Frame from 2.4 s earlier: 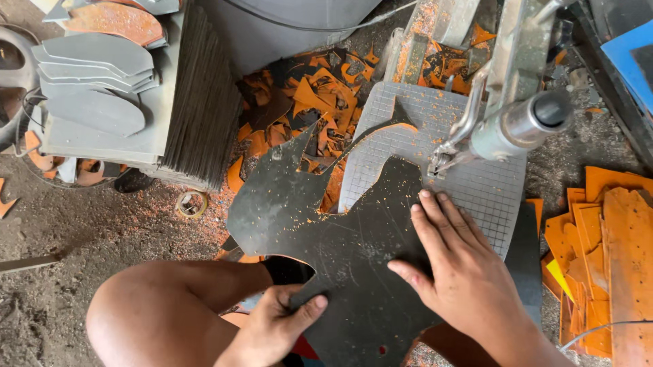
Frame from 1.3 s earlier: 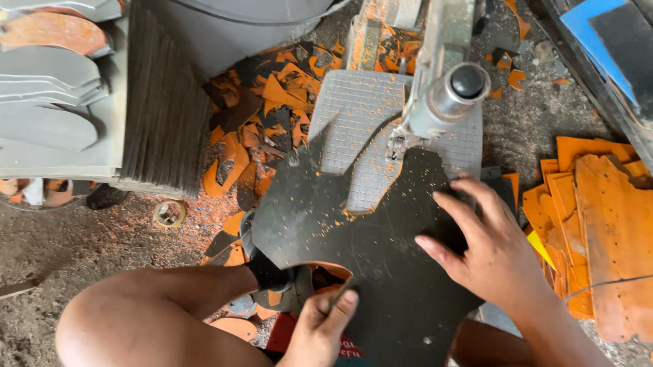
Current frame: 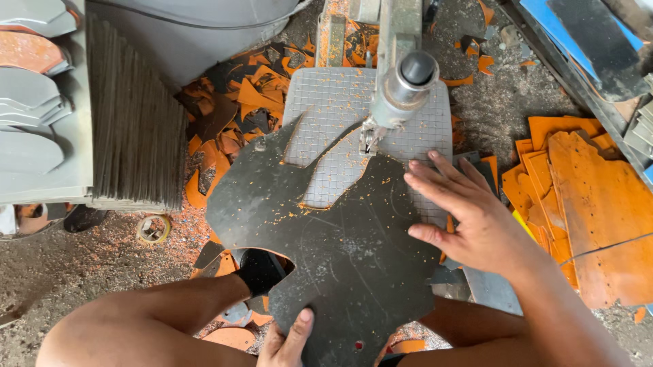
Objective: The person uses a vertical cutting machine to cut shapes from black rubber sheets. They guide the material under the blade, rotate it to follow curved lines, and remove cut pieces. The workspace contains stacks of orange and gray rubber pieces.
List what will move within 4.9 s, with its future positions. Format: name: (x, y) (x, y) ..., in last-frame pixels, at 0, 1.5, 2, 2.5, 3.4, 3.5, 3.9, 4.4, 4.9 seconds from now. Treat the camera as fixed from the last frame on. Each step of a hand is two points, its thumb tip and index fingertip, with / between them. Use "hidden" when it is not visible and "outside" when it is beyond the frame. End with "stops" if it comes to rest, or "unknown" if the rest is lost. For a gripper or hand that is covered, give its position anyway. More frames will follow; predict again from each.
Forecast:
large black rubber sheet with orange underside: (342, 245) (351, 236) (342, 228) (335, 212) (321, 180) (319, 179) (318, 171) (321, 158) (313, 144)
left hand: (304, 311)/(302, 302) (341, 297)/(342, 289) (327, 296)/(325, 292) (299, 271)/(305, 274) (269, 214)/(255, 215) (299, 234)/(242, 199) (379, 281)/(336, 204) (374, 269)/(337, 192) (382, 255)/(340, 181)
right hand: (410, 232)/(408, 177) (402, 197)/(397, 155) (396, 193)/(395, 154) (395, 183)/(393, 152) (388, 175)/(393, 145) (387, 178)/(394, 146) (392, 180)/(392, 146) (391, 165)/(395, 138) (393, 151)/(391, 134)

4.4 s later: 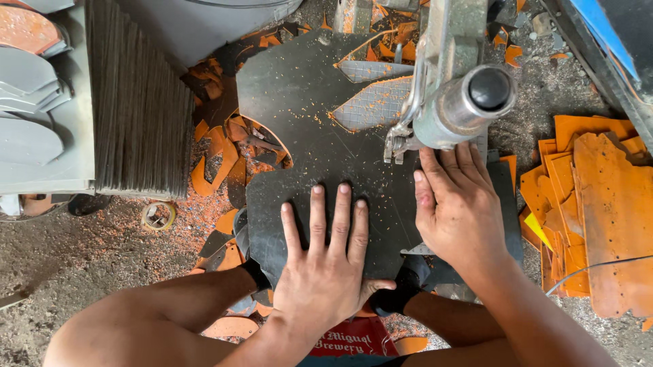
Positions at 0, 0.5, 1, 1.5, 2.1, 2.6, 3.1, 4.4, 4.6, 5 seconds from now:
large black rubber sheet with orange underside: (342, 163) (334, 148) (334, 139) (333, 133) (339, 122) (343, 109) (358, 94) (354, 80) (353, 77) (351, 74)
left hand: (392, 285)/(357, 202) (402, 272)/(361, 191) (402, 260)/(361, 179) (407, 258)/(360, 178) (400, 250)/(359, 166) (385, 240)/(359, 154) (365, 232)/(363, 141) (372, 202)/(363, 103) (374, 197)/(365, 99) (373, 187)/(365, 88)
right hand: (419, 175)/(425, 146) (422, 161)/(422, 142) (425, 154)/(423, 143) (426, 153)/(424, 138) (428, 155)/(428, 152) (425, 148)/(429, 135) (423, 163)/(431, 141) (432, 137)/(438, 128) (428, 137)/(430, 125) (432, 135)/(435, 125)

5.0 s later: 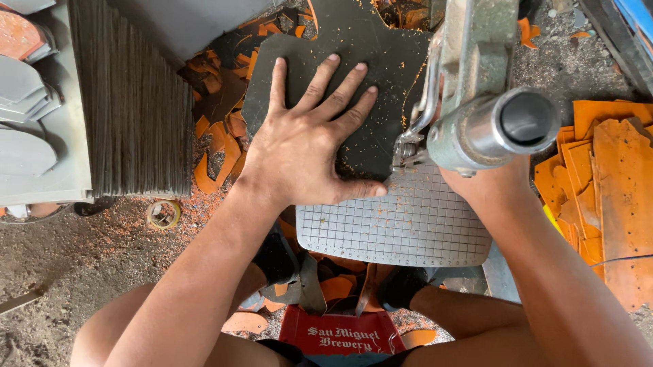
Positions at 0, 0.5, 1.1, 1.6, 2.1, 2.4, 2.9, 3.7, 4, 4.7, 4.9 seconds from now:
large black rubber sheet with orange underside: (355, 71) (347, 43) (299, 140) (321, 209) (384, 235) (432, 253) (475, 251) (474, 228) (468, 221) (466, 211) (466, 210)
left hand: (381, 196)/(372, 88) (384, 181)/(369, 69) (362, 258)/(333, 182) (312, 255)/(297, 195) (315, 305)/(303, 238) (384, 358)/(395, 305) (363, 249)/(371, 230) (361, 255)/(374, 227) (373, 262)/(381, 224) (379, 256)/(385, 217) (370, 246)/(388, 215)
right hand: (444, 135)/(448, 124) (453, 115)/(459, 97) (425, 289)/(434, 259) (412, 305)/(414, 263) (470, 228)/(479, 196) (391, 295)/(419, 223) (415, 278)/(434, 204) (405, 247)/(428, 183) (411, 239)/(428, 176) (418, 230)/(430, 170) (419, 226)/(431, 166)

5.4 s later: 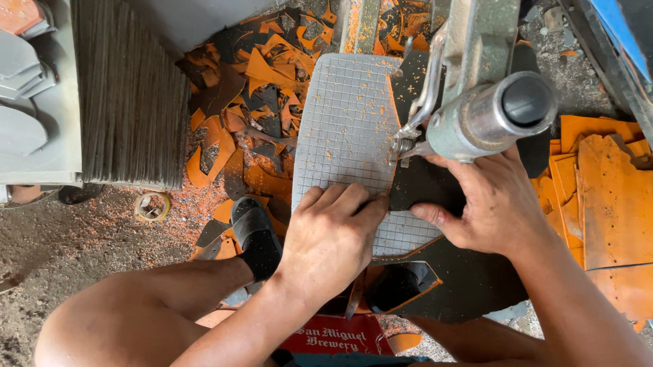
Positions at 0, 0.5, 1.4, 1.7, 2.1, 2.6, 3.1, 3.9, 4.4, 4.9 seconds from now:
large black rubber sheet with orange underside: (464, 199) (468, 199) (468, 184) (469, 188) (456, 208) (438, 210) (431, 202) (427, 196) (422, 191) (383, 222)
left hand: (370, 219)/(383, 204) (366, 213)/(378, 202) (384, 188)/(375, 181) (380, 181)/(375, 169) (378, 161)/(362, 150) (379, 145)/(367, 121) (381, 136)/(373, 110) (384, 120)/(370, 100) (410, 211)/(376, 164) (328, 216)/(361, 167)
right hand: (414, 214)/(431, 155) (412, 208)/(434, 155) (419, 187)/(440, 125) (409, 185)/(445, 118) (461, 217)/(466, 176) (450, 209)/(460, 188) (448, 208)/(457, 191) (451, 189)/(461, 181) (473, 159)/(535, 88) (450, 276)/(452, 217)

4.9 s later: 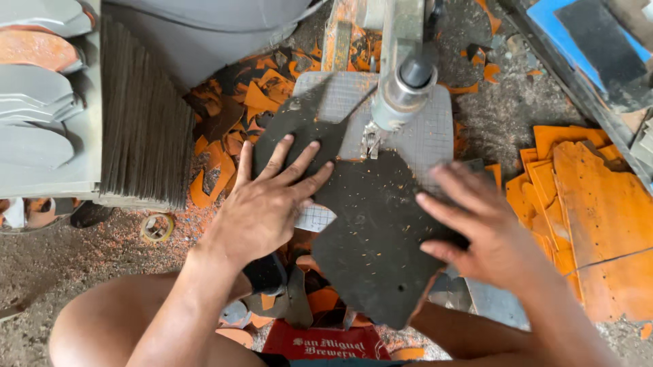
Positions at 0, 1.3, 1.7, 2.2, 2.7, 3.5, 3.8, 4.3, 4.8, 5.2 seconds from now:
large black rubber sheet with orange underside: (357, 204) (339, 188) (339, 183) (342, 177) (343, 169) (341, 155) (342, 151) (343, 141) (345, 130) (351, 125)
left hand: (311, 201)/(335, 157) (375, 290)/(362, 235) (376, 285)/(375, 237) (387, 277)/(388, 235) (385, 268)/(390, 225) (387, 254)/(393, 211) (381, 250)/(392, 206) (376, 243)/(388, 200) (375, 240)/(373, 198) (365, 228)/(361, 181)
right hand: (420, 249)/(415, 195) (385, 266)/(402, 227) (397, 247)/(405, 222) (402, 231)/(407, 209) (403, 221)/(411, 201) (406, 207)/(414, 188) (406, 204)/(411, 184) (402, 195)/(409, 178) (390, 191)/(402, 178) (387, 188)/(399, 178)

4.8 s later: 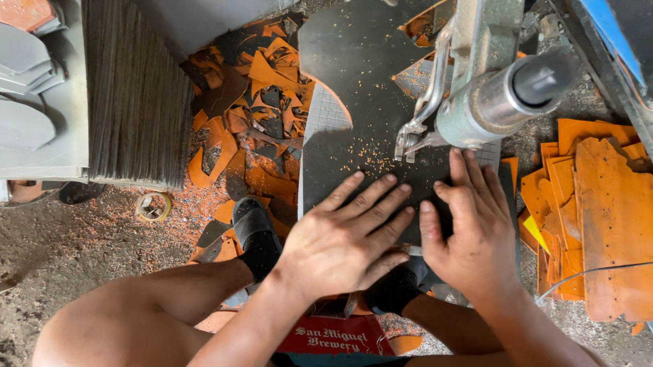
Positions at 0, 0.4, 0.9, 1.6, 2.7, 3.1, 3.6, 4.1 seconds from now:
large black rubber sheet with orange underside: (377, 127) (386, 122) (387, 130) (387, 116) (396, 94) (403, 83) (408, 79) (411, 73)
left hand: (407, 258)/(406, 209) (395, 243)/(393, 188) (376, 247)/(351, 195) (375, 233)/(354, 182) (374, 208)/(360, 153) (370, 199)/(361, 142) (367, 180)/(367, 123) (364, 163)/(377, 106)
right hand: (425, 201)/(440, 188) (421, 197)/(436, 186) (423, 252)/(443, 188) (423, 234)/(444, 175) (418, 213)/(445, 158) (413, 206)/(446, 153) (410, 197)/(448, 152) (403, 186)/(447, 148)

